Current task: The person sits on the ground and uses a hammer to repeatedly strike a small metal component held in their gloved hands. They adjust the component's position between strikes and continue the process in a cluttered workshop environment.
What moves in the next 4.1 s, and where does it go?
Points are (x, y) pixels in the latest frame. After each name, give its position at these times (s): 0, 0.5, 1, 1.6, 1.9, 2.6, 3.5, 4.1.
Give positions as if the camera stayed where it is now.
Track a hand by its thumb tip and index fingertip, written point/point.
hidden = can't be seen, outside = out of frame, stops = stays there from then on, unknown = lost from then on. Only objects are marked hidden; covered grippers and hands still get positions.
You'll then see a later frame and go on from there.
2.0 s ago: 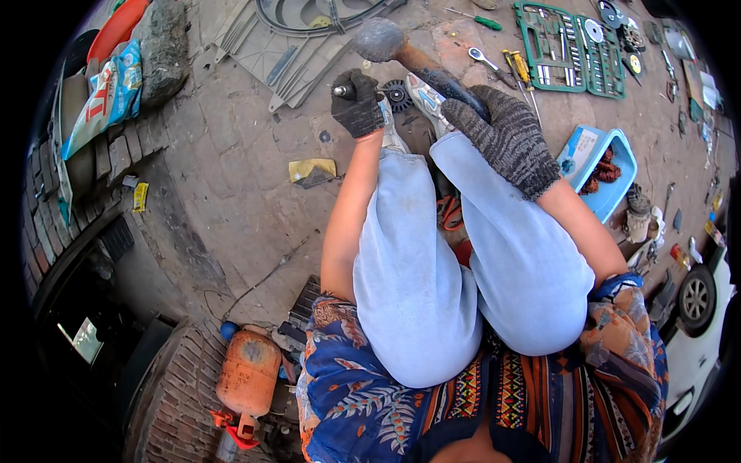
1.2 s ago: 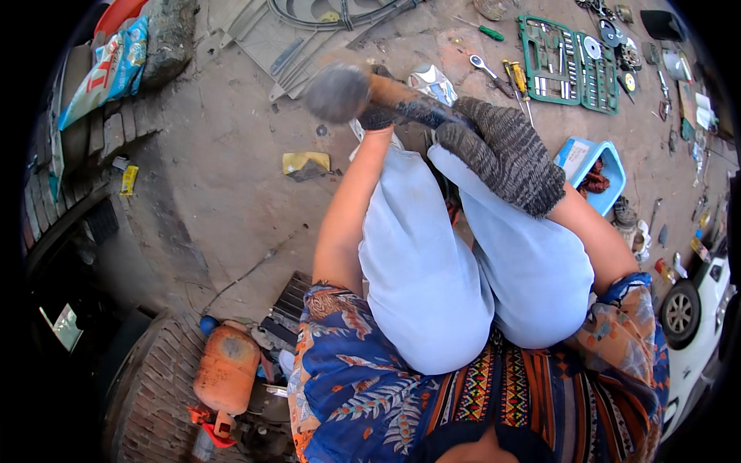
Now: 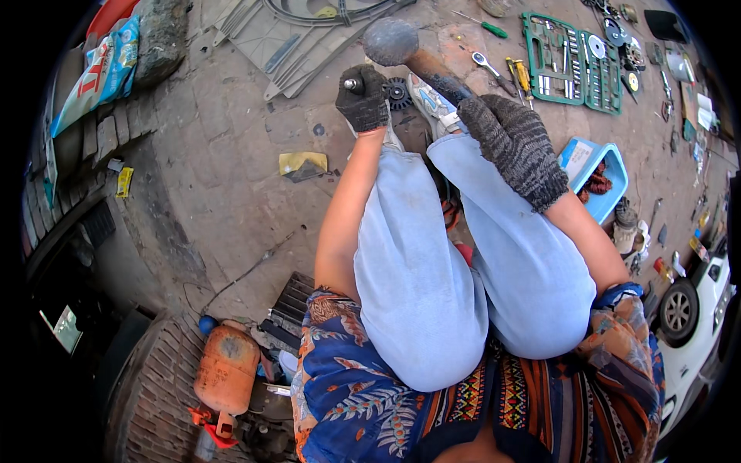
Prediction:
rusty sledge hammer: (421, 64) (421, 64) (420, 64) (399, 57) (373, 75) (421, 53) (422, 53) (391, 54)
black screwdriver with steel striking cap: (353, 84) (352, 81) (352, 78) (361, 69) (358, 69) (349, 70) (353, 63) hidden
left hand: (369, 69)/(371, 73) (367, 66)/(371, 73) (367, 66)/(371, 71) (378, 62)/(373, 67) (391, 70)/(383, 72) (369, 55)/(369, 61) (375, 54)/(371, 61) (386, 61)/(383, 63)
right hand: (467, 124)/(468, 115) (476, 134)/(455, 104) (475, 130)/(453, 106) (460, 120)/(452, 106) (452, 128)/(432, 107) (480, 130)/(455, 97) (480, 127)/(456, 99) (451, 116)/(441, 97)

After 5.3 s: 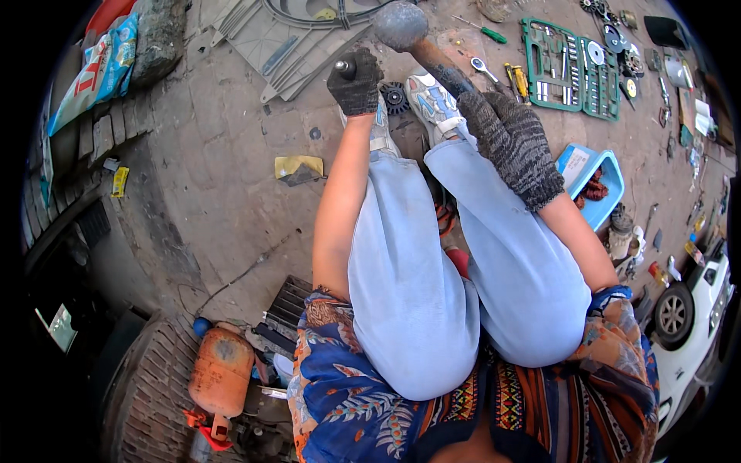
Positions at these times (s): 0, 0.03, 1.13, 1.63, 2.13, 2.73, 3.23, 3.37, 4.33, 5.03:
rusty sledge hammer: (425, 51) (425, 50) (419, 56) (401, 68) (442, 52) (473, 50) (478, 45) (493, 41) (497, 113) (483, 109)
black screwdriver with steel striking cap: (345, 68) (346, 66) (357, 64) (355, 66) (354, 69) (340, 42) (364, 23) (361, 27) (364, 25) (310, 77)
left hand: (364, 54)/(367, 59) (366, 54)/(368, 59) (378, 56)/(377, 61) (388, 60)/(382, 64) (370, 56)/(372, 58) (358, 34)/(355, 33) (371, 33)/(365, 22) (368, 30)/(366, 19) (367, 31)/(362, 20) (326, 64)/(325, 62)
right hand: (479, 126)/(456, 99) (479, 126)/(456, 99) (477, 132)/(451, 102) (463, 128)/(447, 105) (490, 131)/(469, 100) (505, 128)/(495, 95) (509, 127)/(503, 99) (519, 114)/(514, 95) (499, 152)/(509, 157) (416, 26)/(426, 19)

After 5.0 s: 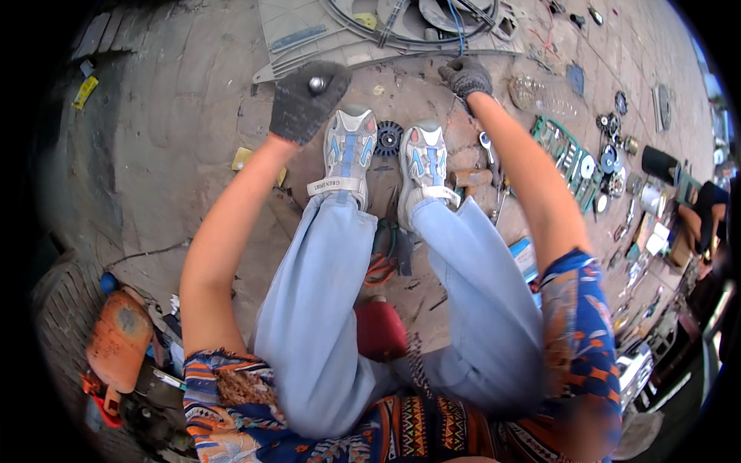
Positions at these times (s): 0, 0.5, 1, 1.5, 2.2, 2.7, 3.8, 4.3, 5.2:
black screwdriver with steel striking cap: (317, 84) (302, 103) (312, 109) (313, 109) (313, 110) (324, 109) (330, 154) stops
left hand: (342, 79)/(340, 74) (321, 99)/(321, 90) (329, 105)/(329, 97) (329, 105)/(330, 98) (331, 106)/(332, 98) (343, 108)/(342, 98) (382, 161)/(387, 144) (380, 155)/(385, 142) (386, 166)/(386, 149)
right hand: (439, 74)/(451, 71) (427, 63)/(440, 60) (400, 57)/(407, 50) (403, 69)/(412, 69) (397, 73)/(403, 66) (401, 102)/(398, 97) (420, 173)/(418, 145) (417, 177)/(418, 151) (414, 172)/(414, 150)

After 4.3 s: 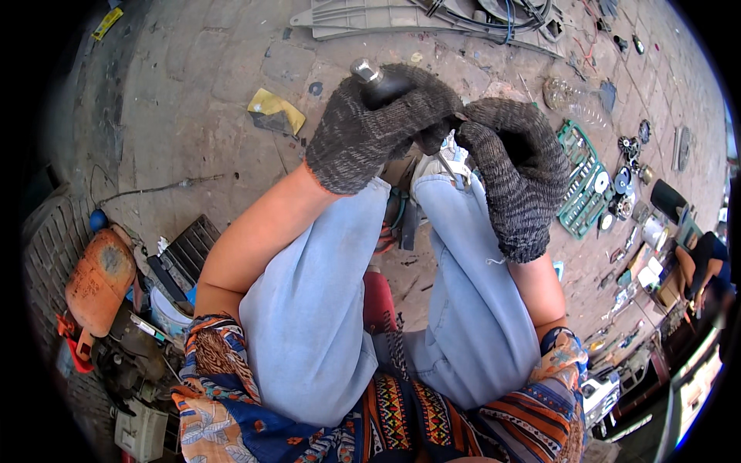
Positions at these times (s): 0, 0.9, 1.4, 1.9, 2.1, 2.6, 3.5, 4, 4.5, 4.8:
black screwdriver with steel striking cap: (387, 91) (382, 94) (388, 133) (382, 122) (391, 121) (326, 71) (387, 63) (411, 55) (413, 50) (410, 49)
small copper and metal component: (459, 118) (465, 117) (466, 123) (460, 112) (450, 102) hidden hidden hidden hidden hidden
left hand: (436, 105)/(441, 96) (437, 119)/(441, 103) (437, 131)/(442, 113) (433, 125)/(436, 104) (429, 120)/(434, 100) (381, 67)/(376, 53) (420, 72)/(426, 68) (443, 65)/(446, 64) (446, 59)/(444, 66) (445, 55)/(439, 68)
right hand: (468, 137)/(474, 112) (466, 131)/(469, 111) (465, 136)/(471, 114) (468, 132)/(463, 109) (464, 121)/(460, 106) (458, 74)/(462, 74) (482, 196)/(490, 199) stops

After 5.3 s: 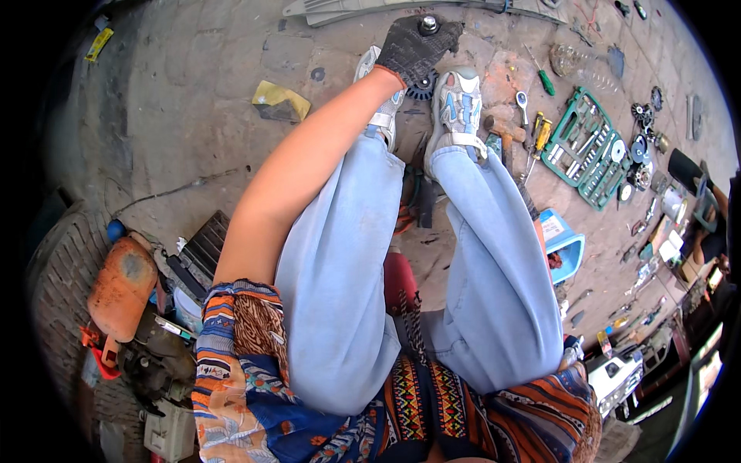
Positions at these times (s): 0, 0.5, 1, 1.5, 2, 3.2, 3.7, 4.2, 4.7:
rusty sledge hammer: (507, 141) (557, 98) (486, 6) (475, 22) (514, 10) (534, 39) (549, 45) (611, 78) (587, 89)
black screwdriver with steel striking cap: (428, 25) (440, 22) (454, 28) (446, 37) (450, 34) (421, 17) (460, 43) (398, 25) (420, 25)
left hand: (459, 35)/(452, 36) (466, 34)/(460, 38) (465, 49)/(468, 41) (475, 51)/(458, 47) (470, 41)/(460, 39) (452, 23)/(444, 28) (476, 49)/(464, 46) (432, 23)/(430, 30) (457, 30)/(451, 35)
right hand: (499, 168)/(507, 172) (546, 142)/(538, 151) (507, 72)/(524, 80) (493, 86)/(513, 94) (508, 78)/(518, 96) (531, 96)/(522, 124) (538, 125)/(541, 110) (560, 111)/(553, 131) (539, 119)/(543, 139)

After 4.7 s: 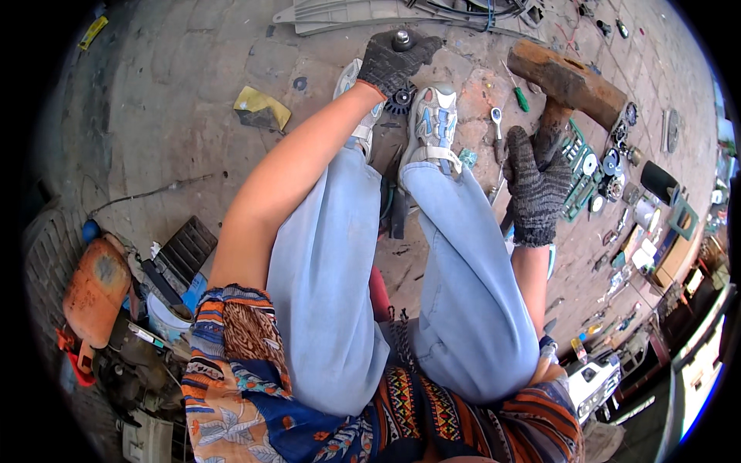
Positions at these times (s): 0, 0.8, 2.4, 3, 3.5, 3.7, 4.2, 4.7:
rusty sledge hammer: (559, 104) (538, 90) (530, 79) (502, 78) (481, 109) stops
black screwdriver with steel striking cap: (402, 41) (413, 40) (411, 42) (391, 35) (245, 85) (232, 105) (231, 118) (236, 119)
left hand: (437, 47)/(431, 51) (441, 51)/(439, 48) (440, 50)/(438, 53) (425, 38)/(427, 40) (233, 53)/(245, 76) (215, 75)/(226, 97) (212, 89)/(220, 114) (217, 89)/(226, 111)
right hand: (511, 133)/(514, 152) (524, 127)/(509, 151) (523, 126)/(507, 145) (495, 118)/(499, 130) (486, 128)/(498, 127) (489, 42)/(490, 32) outside outside

